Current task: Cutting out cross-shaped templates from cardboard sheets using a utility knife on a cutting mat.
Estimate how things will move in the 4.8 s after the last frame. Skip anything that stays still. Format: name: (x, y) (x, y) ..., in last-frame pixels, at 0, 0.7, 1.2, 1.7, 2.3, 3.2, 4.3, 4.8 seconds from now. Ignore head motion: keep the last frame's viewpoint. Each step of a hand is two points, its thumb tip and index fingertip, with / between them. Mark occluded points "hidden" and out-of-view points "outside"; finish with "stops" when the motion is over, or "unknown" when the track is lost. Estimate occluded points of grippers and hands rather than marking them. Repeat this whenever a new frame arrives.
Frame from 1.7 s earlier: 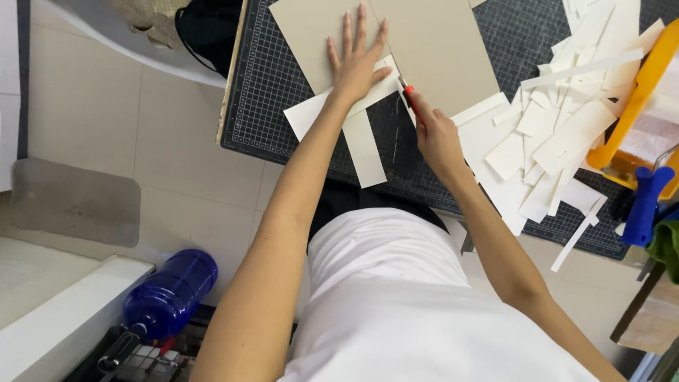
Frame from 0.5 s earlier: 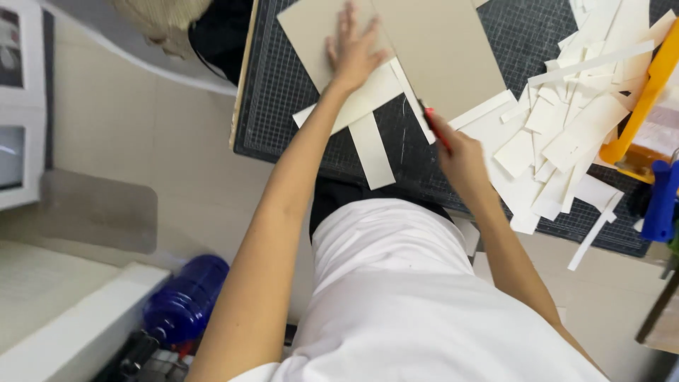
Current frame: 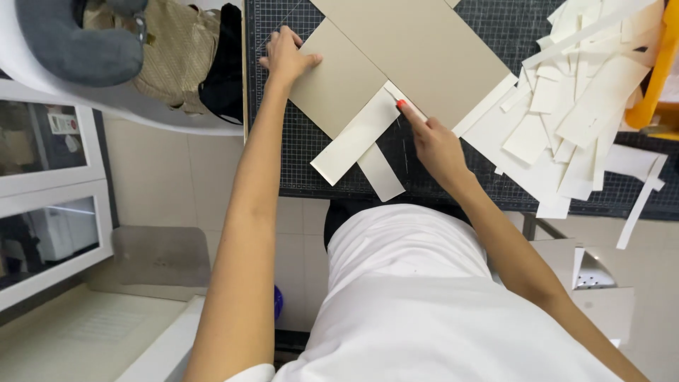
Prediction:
cross-shaped cardboard template: (382, 37) (374, 35) (372, 25) (315, 79) (308, 77) (314, 74) (334, 75) (333, 76)
red utility knife: (404, 107) (489, 167) (495, 166) (565, 154) (446, 21) (456, 90) (452, 98) (459, 45)
wide white paper strip: (355, 136) (416, 169) (416, 165) (480, 131) (483, 107) stops
narrow white paper strip: (485, 104) (487, 105) (499, 98) (445, 38) outside stops
pile of white paper scraps: (568, 106) (568, 106) (568, 106) (610, 102) (568, 119) stops
left hand: (321, 59)/(299, 44) (326, 69)/(299, 54) (308, 73)/(306, 64) (299, 165)/(291, 163) (422, 81)/(412, 18) (425, 86)/(413, 11) (398, 40)/(383, 15) outside
right hand: (418, 130)/(402, 106) (494, 181)/(480, 154) (496, 179)/(487, 153) (563, 164)/(564, 140) (446, 49)/(450, 11) (463, 118)/(456, 81) (453, 88)/(446, 91) (459, 36)/(450, 36)

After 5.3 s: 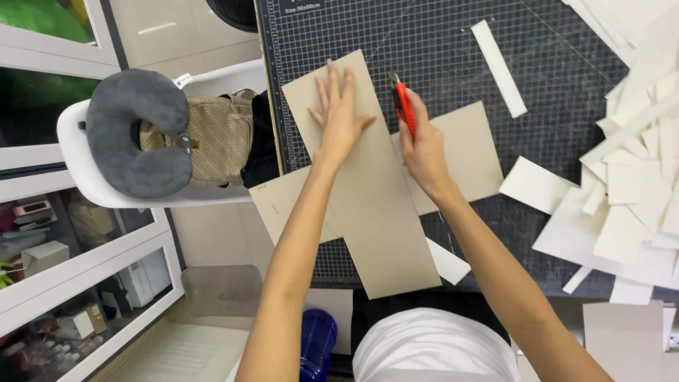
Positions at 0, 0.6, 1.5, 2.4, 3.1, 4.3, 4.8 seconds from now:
cross-shaped cardboard template: (366, 186) (364, 184) (362, 188) (366, 187) (358, 186) (347, 187) (398, 212)
red utility knife: (404, 106) (371, 77) (370, 74) (388, 129) (558, 164) hidden hidden
left hand: (375, 119)/(346, 65) (378, 121)/(352, 59) (374, 120)/(354, 58) (385, 123)/(354, 57) (439, 169)/(440, 140) (360, 255)/(344, 253) (469, 245)/(455, 226)
right hand: (402, 124)/(407, 90) (378, 93)/(366, 57) (380, 98)/(369, 67) (401, 160)/(389, 127) (555, 165)/(582, 132) unknown

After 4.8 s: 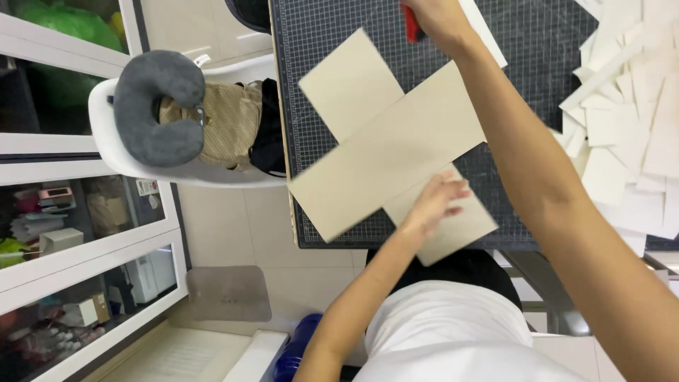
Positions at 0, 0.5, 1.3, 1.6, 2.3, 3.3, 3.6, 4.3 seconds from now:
cross-shaped cardboard template: (393, 149) (396, 147) (400, 144) (400, 144) (404, 145) (402, 150) (388, 149) (414, 172)
red utility knife: hidden (367, 38) (362, 36) (385, 62) (489, 69) (544, 175) (564, 193) (547, 220)
left hand: (460, 180)/(449, 171) (377, 95)/(349, 43) (392, 102)/(352, 38) (394, 103)/(351, 42) (398, 89)/(357, 42) (348, 111)/(312, 95) (316, 194)/(284, 192) (451, 240)/(447, 244)

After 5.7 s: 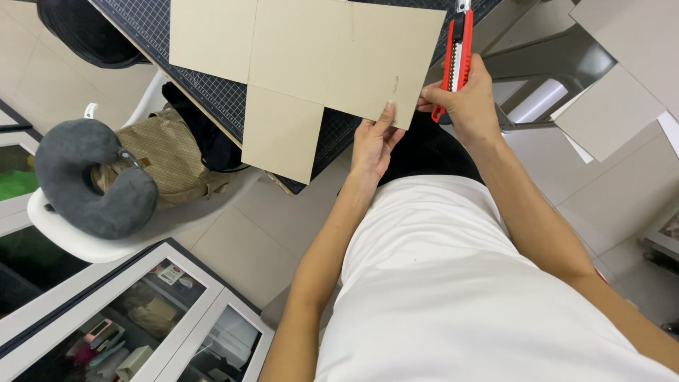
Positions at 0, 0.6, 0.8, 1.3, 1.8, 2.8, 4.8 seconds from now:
cross-shaped cardboard template: (297, 48) (293, 52) (294, 51) (293, 51) (295, 49) (292, 48) outside
red utility knife: (456, 58) (440, 82) (442, 79) (441, 77) (440, 75) (445, 64) hidden
left hand: (390, 103)/(393, 100) (386, 103)/(387, 109) (386, 103)/(387, 109) (386, 100)/(388, 106) (385, 101)/(385, 107) (386, 103)/(385, 106) (594, 92)/(578, 103)
right hand: (421, 92)/(445, 66) (412, 109)/(431, 82) (412, 110)/(432, 81) (412, 108)/(433, 79) (411, 101)/(429, 73) (418, 94)/(438, 68) outside

